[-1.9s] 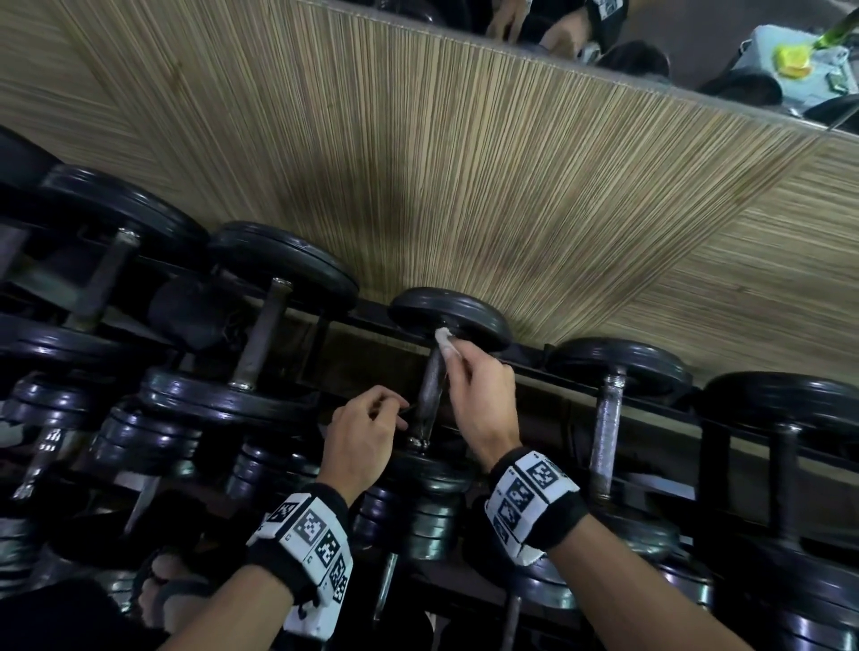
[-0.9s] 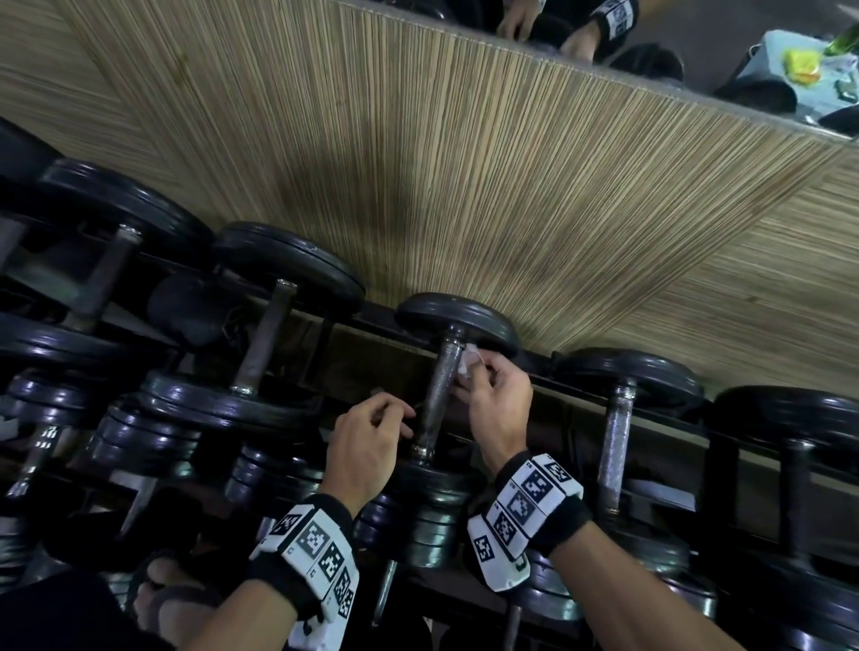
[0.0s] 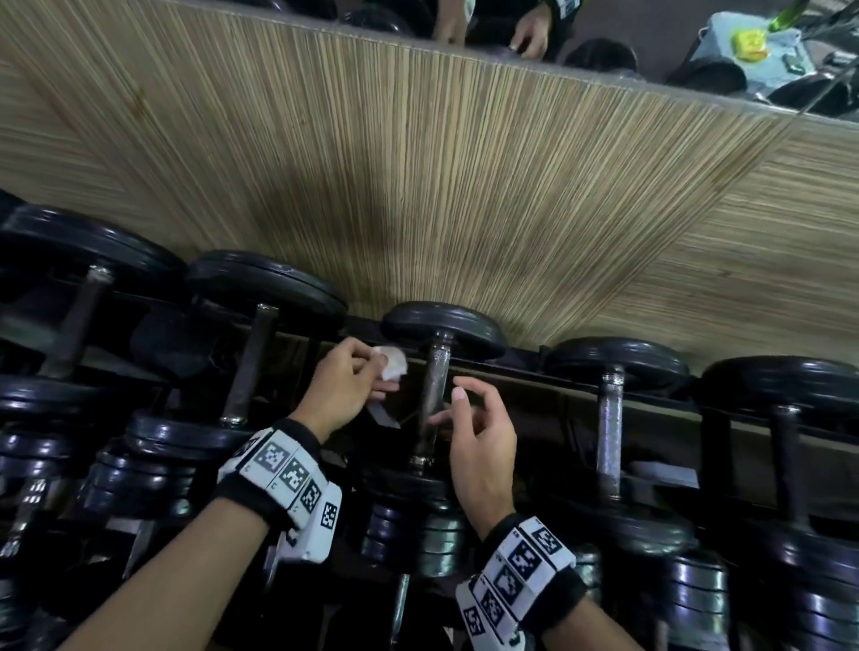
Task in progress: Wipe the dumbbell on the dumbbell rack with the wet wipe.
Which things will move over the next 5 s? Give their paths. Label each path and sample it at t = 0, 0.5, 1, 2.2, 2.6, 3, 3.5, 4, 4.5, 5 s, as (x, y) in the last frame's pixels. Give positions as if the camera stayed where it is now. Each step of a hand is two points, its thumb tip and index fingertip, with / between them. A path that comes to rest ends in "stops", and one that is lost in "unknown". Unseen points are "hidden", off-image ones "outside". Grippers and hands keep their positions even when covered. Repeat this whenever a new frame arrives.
white wet wipe: (391, 362) (419, 358) (437, 354) (450, 367) (447, 386) (456, 373) (455, 372) (451, 385) (448, 408) (445, 423)
left hand: (384, 357)/(382, 360) (423, 350)/(435, 354) (428, 343)/(438, 341) (446, 354)/(459, 354) (397, 384)/(382, 384) (234, 358)/(230, 371) (224, 365)/(226, 375) stops
right hand: (459, 391)/(454, 381) (465, 392)/(447, 396) (455, 394)/(438, 404) (465, 393)/(453, 391) (462, 385)/(456, 392) (458, 362)/(443, 372) (453, 362)/(436, 371) (452, 377)/(437, 391) (450, 397)/(435, 414) (443, 404)/(431, 425)

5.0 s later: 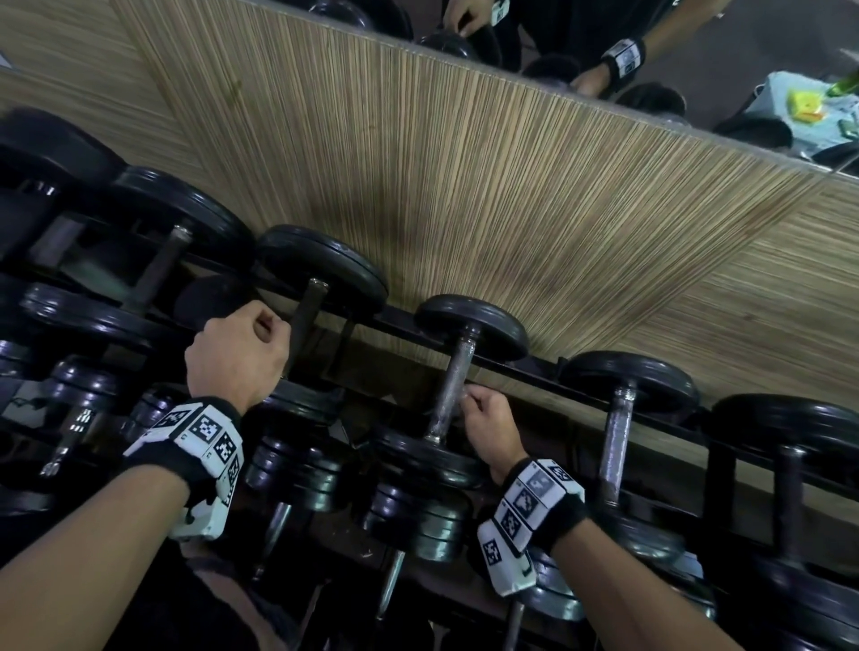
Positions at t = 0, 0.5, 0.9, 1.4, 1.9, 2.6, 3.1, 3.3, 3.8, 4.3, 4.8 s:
white wet wipe: (462, 411) (458, 424) (457, 430) (468, 391) (475, 373) (460, 405) (466, 357) (432, 416) (443, 389) (459, 357) (455, 421)
left hand: (279, 321)/(277, 334) (279, 322)/(277, 334) (277, 323)/(276, 333) (274, 322)/(275, 333) (277, 323)/(275, 334) (278, 322)/(276, 334) (277, 324)/(275, 335) (277, 323)/(275, 336) (277, 323)/(275, 338) (275, 325)/(275, 340) (457, 431)/(467, 395)
right hand: (462, 393)/(448, 411) (457, 412)/(448, 433) (456, 426)/(451, 445) (466, 390)/(455, 408) (470, 368)/(455, 371) (456, 400)/(446, 418) (463, 358)/(457, 353) (429, 414)/(429, 425) (449, 394)/(444, 406) (467, 359)/(451, 355) (458, 417)/(452, 409)

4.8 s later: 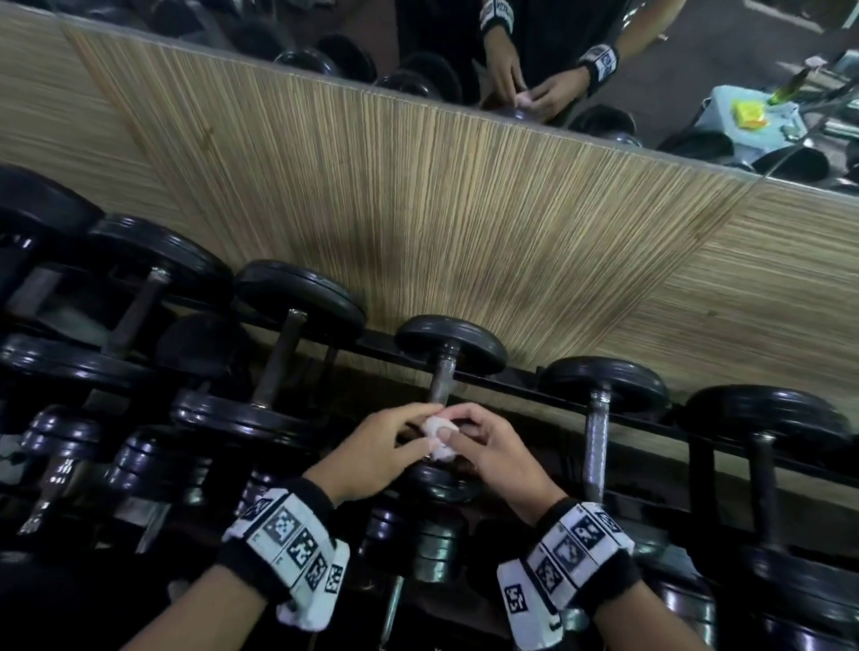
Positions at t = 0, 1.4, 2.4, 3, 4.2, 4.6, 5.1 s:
white wet wipe: (438, 436) (413, 427) (420, 391) (422, 403) (428, 372) (419, 403) (410, 436)
left hand: (440, 446)/(448, 410) (420, 422)/(412, 438) (419, 391)/(427, 399) (425, 407)/(437, 422) (430, 383)/(445, 383) (422, 407)/(421, 415) (418, 440)/(413, 453)
right hand: (440, 432)/(434, 425) (634, 487)/(609, 488) stops

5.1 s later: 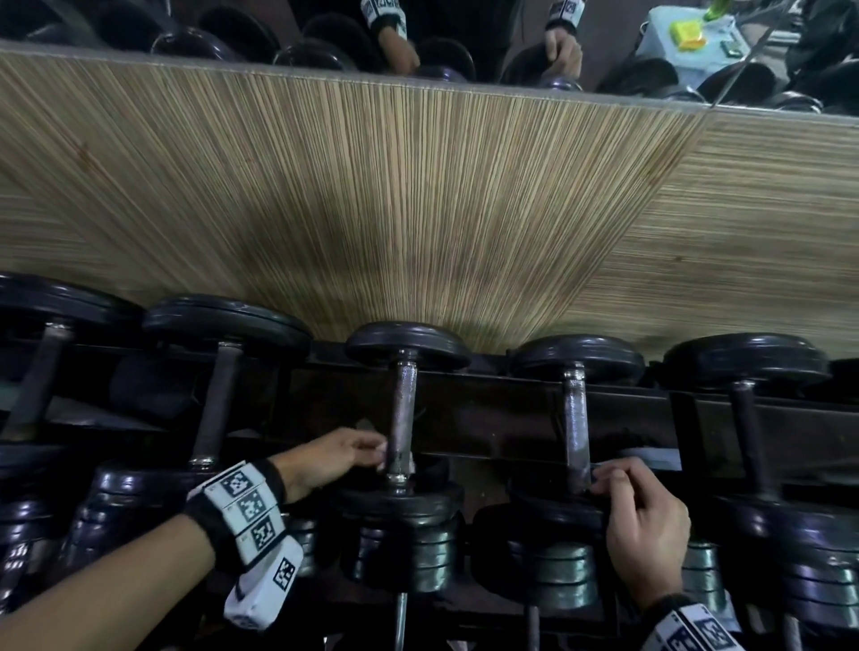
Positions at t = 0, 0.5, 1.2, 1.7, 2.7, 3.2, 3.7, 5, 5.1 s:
white wet wipe: (381, 456) (400, 437) (352, 563) hidden hidden hidden hidden (223, 449) (218, 449)
left hand: (390, 459)/(388, 474) (392, 446)/(393, 449) (345, 588)/(341, 564) unknown
right hand: (620, 475)/(595, 482) (622, 478)/(596, 485) (362, 578)/(352, 536) unknown

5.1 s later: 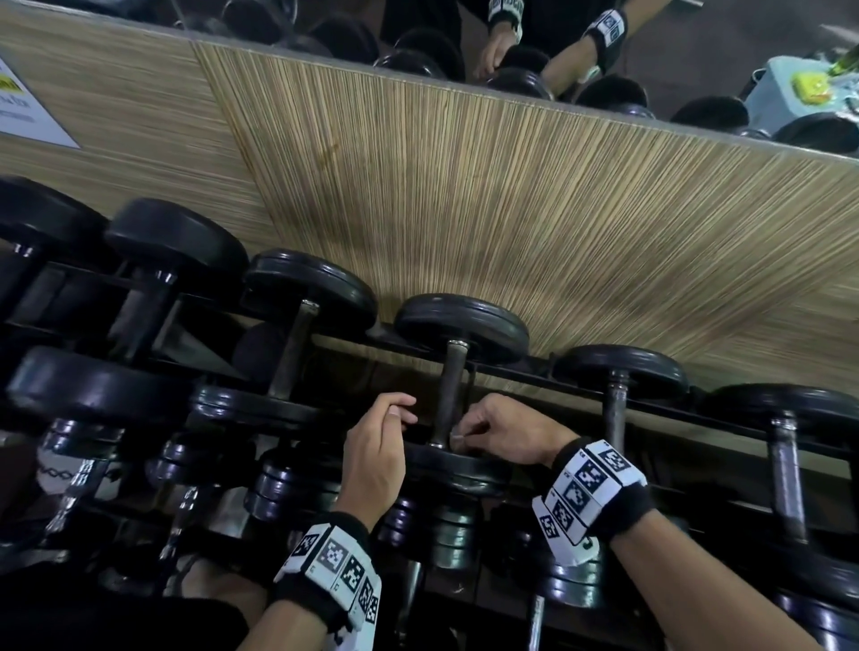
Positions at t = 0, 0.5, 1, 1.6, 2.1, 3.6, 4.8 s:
white wet wipe: (458, 438) (426, 432) (433, 429) (441, 425) (425, 426) (454, 428) (469, 354)
left hand: (391, 411)/(417, 406) (386, 412)/(407, 407) (388, 416)/(411, 409) (430, 421)/(434, 421) (428, 432)/(431, 444) (449, 412)/(450, 425) (410, 398)/(428, 404)
right hand: (451, 445)/(453, 453) (436, 435)/(423, 437) (452, 435)/(452, 446) (454, 422)/(445, 415) (483, 418)/(460, 421) (471, 430)/(462, 443) (472, 356)/(459, 368)

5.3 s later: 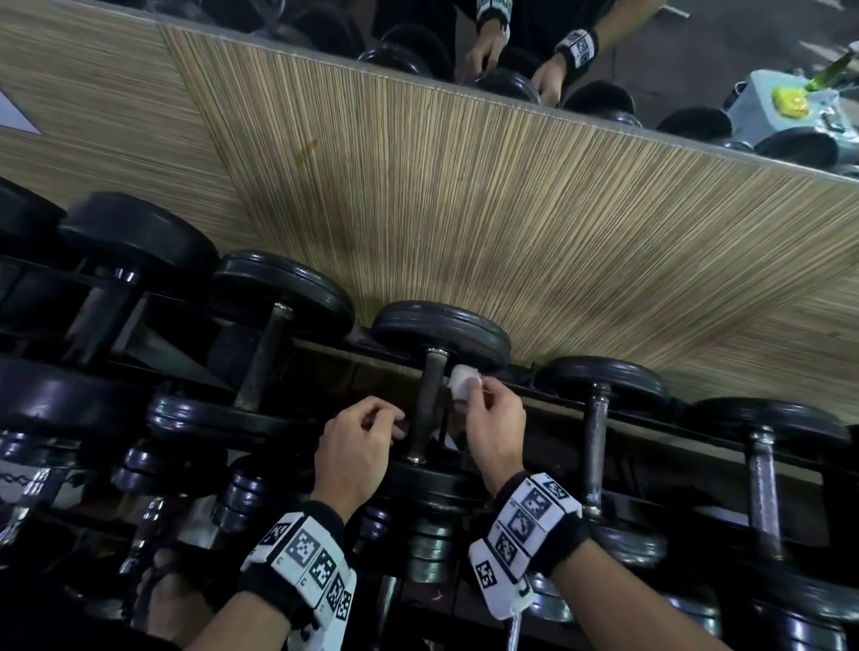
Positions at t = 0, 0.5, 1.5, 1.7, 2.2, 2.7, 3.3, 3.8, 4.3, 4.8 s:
white wet wipe: (464, 383) (453, 369) (410, 374) (422, 368) (426, 355) (404, 362) (430, 362) (443, 414) (451, 378) (451, 374)
left hand: (385, 410)/(406, 414) (385, 409)/(407, 413) (407, 369)/(405, 384) (415, 365)/(429, 359) (427, 356)/(432, 360) (396, 358)/(397, 365) (432, 354)/(441, 353) (441, 404)/(437, 407) (267, 349)/(257, 363) (270, 347)/(262, 360)
right hand: (473, 377)/(460, 386) (456, 363)/(447, 387) (459, 402)/(444, 405) (461, 405)/(443, 411) (461, 407)/(442, 416) (466, 412)/(446, 421) (463, 414)/(445, 424) (448, 416)/(440, 404) (447, 376)/(441, 392) (447, 371)/(436, 385)

